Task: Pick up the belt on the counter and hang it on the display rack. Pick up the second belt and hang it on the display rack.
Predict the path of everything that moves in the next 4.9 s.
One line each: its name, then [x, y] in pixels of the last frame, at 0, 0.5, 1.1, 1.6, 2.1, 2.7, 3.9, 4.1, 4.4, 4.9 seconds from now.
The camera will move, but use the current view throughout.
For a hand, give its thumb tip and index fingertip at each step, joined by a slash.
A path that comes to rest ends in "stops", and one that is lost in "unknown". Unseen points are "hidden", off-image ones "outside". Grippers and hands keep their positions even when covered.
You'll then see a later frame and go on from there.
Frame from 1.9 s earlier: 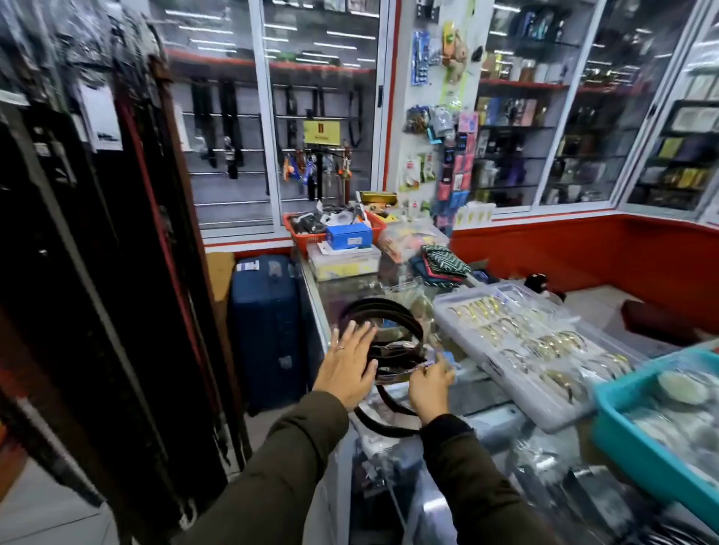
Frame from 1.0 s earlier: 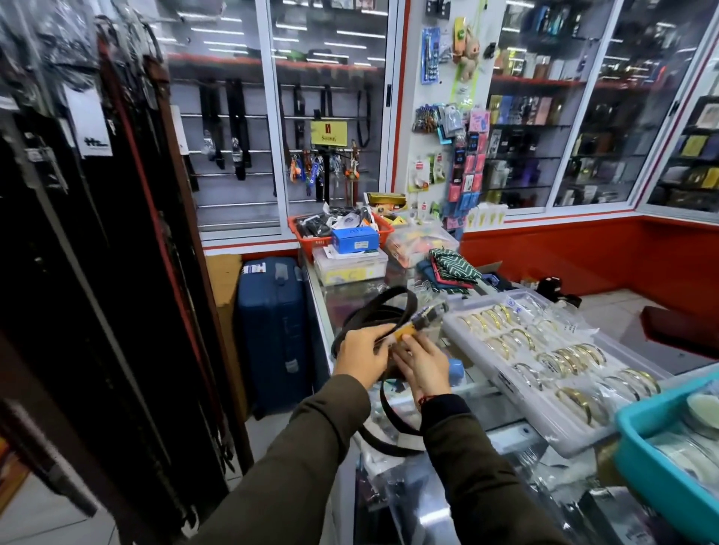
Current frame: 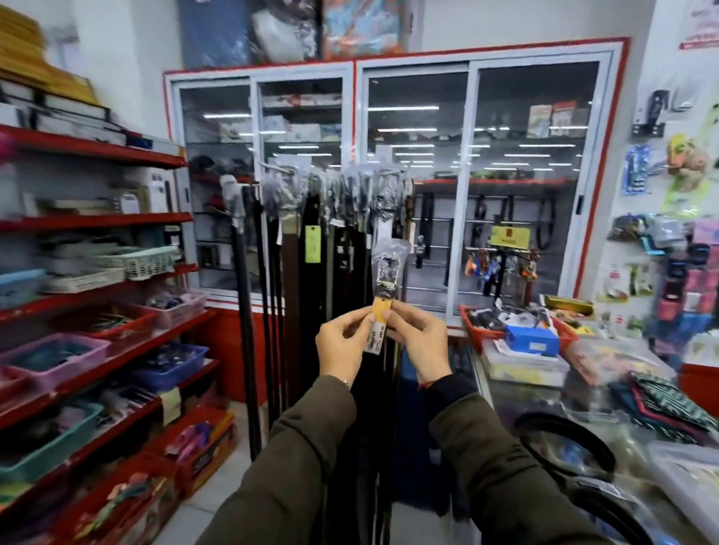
dark belt with yellow-white tag: [370, 393] [272, 322] [255, 317] [287, 371] stops
black belt with yellow-white tag: [612, 515] [612, 515] [612, 515] [612, 515] [612, 515] outside [542, 528] outside [435, 513] [318, 383]
left hand: [372, 320]/[373, 312] [269, 220]/[270, 216] [258, 212]/[261, 213] [279, 263]/[267, 231] [369, 386]/[365, 351] [554, 534]/[562, 494] [558, 531]/[562, 535] [502, 474]/[503, 469] [436, 401]/[431, 391] [313, 271]/[313, 263]
right hand: [386, 316]/[387, 305] [282, 213]/[286, 206] [269, 207]/[273, 203] [308, 260]/[312, 235] [391, 383]/[405, 353] outside [569, 532]/[564, 527] [513, 471]/[510, 466] [449, 398]/[447, 382] [326, 263]/[326, 251]

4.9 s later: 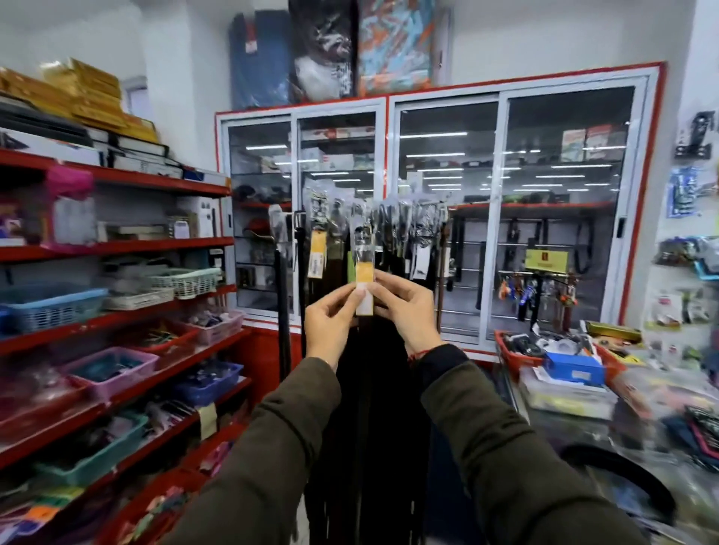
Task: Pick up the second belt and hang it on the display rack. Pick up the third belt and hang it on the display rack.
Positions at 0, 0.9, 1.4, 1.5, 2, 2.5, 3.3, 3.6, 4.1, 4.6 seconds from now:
black belt with yellow-white tag: [364, 399] [315, 351] [337, 345] stops
black belt with rectangular buckle: [618, 478] [618, 478] [618, 478] [618, 478] [611, 479] [604, 479] [513, 459] [484, 408] [444, 352] [449, 352]
left hand: [360, 294]/[359, 287] [312, 262]/[307, 250] [420, 371]/[416, 337] [447, 393]/[444, 361] [577, 483]/[588, 457] [607, 509]/[607, 511] [510, 395]/[507, 385] [476, 339]/[470, 330] [444, 252]/[437, 244] [439, 253]/[434, 248]
right hand: [372, 287]/[371, 276] [333, 253]/[331, 244] [453, 364]/[466, 339] [483, 389]/[499, 367] [626, 530]/[624, 529] [627, 532]/[620, 531] [526, 394]/[528, 382] [488, 336]/[489, 322] [459, 254]/[460, 241] [452, 249]/[451, 242]

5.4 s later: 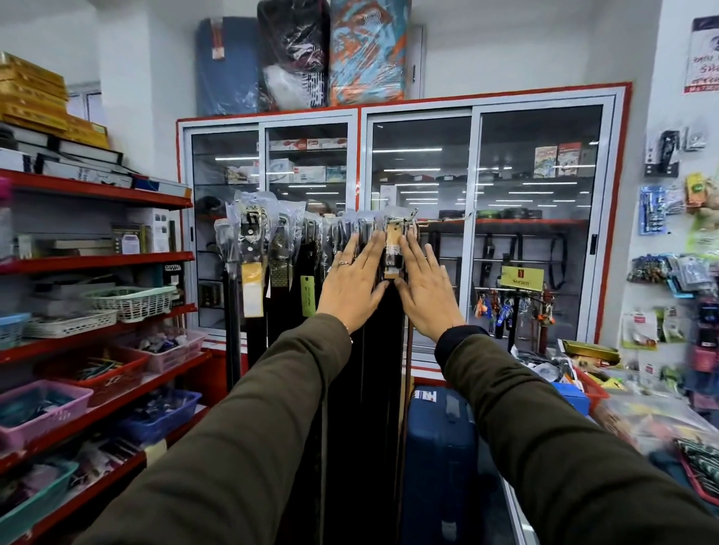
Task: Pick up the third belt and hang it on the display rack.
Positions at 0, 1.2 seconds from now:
left hand: [387, 281]/[379, 232] [264, 282]/[256, 241]
right hand: [398, 276]/[404, 237] [279, 288]/[284, 251]

